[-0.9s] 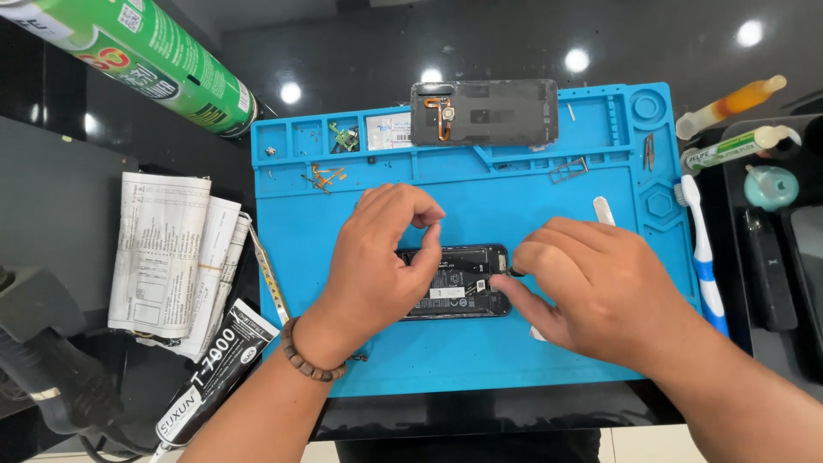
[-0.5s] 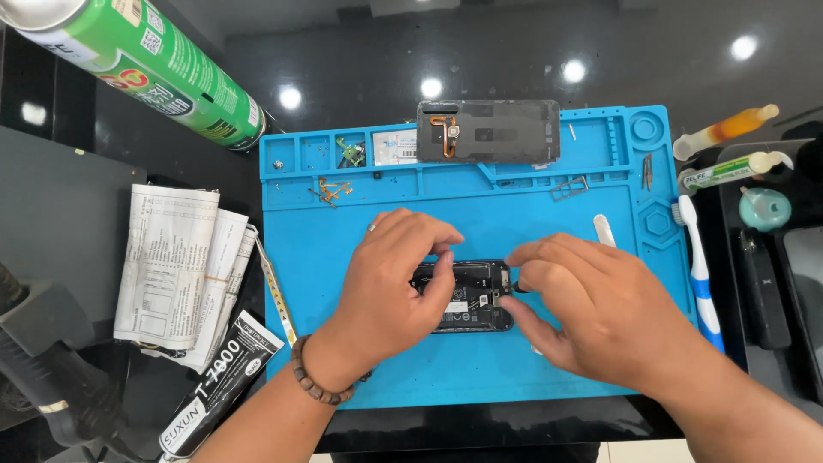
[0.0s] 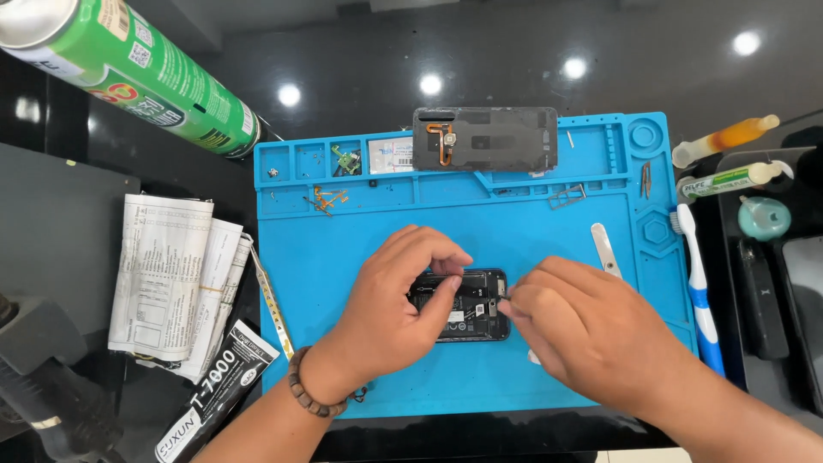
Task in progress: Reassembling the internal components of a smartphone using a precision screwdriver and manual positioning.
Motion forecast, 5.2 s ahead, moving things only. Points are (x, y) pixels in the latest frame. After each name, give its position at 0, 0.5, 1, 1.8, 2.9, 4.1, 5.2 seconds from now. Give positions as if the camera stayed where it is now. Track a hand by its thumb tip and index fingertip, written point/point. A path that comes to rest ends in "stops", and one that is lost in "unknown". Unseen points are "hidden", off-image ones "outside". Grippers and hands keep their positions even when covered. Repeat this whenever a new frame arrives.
green precision screwdriver: (508, 297) (511, 302) (498, 302) (552, 307) (569, 301) (522, 308) (516, 317)
left hand: (454, 277)/(465, 270) (461, 285)/(467, 278) (472, 292)/(471, 275) (466, 292)/(460, 264) (473, 297)/(473, 291) (447, 264)/(449, 238) (455, 268)/(454, 258)
right hand: (505, 309)/(530, 312) (491, 315)/(524, 300) (504, 309)/(517, 303) (536, 330)/(595, 328) (547, 324)/(611, 308) (522, 317)/(544, 313) (512, 331)/(529, 320)

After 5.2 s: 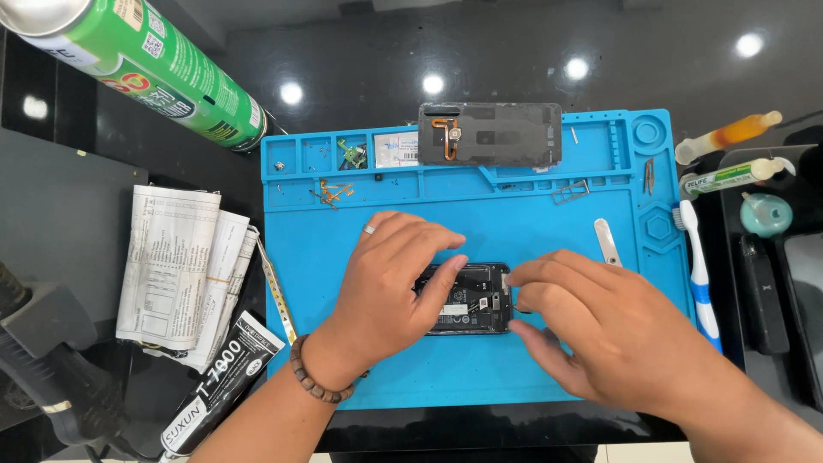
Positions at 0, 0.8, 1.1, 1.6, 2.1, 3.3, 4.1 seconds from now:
right hand: (517, 321)/(534, 310) (512, 318)/(521, 305) (501, 322)/(537, 314) (517, 319)/(531, 319) (514, 319)/(543, 332) (512, 314)/(528, 324) (507, 324)/(507, 310)

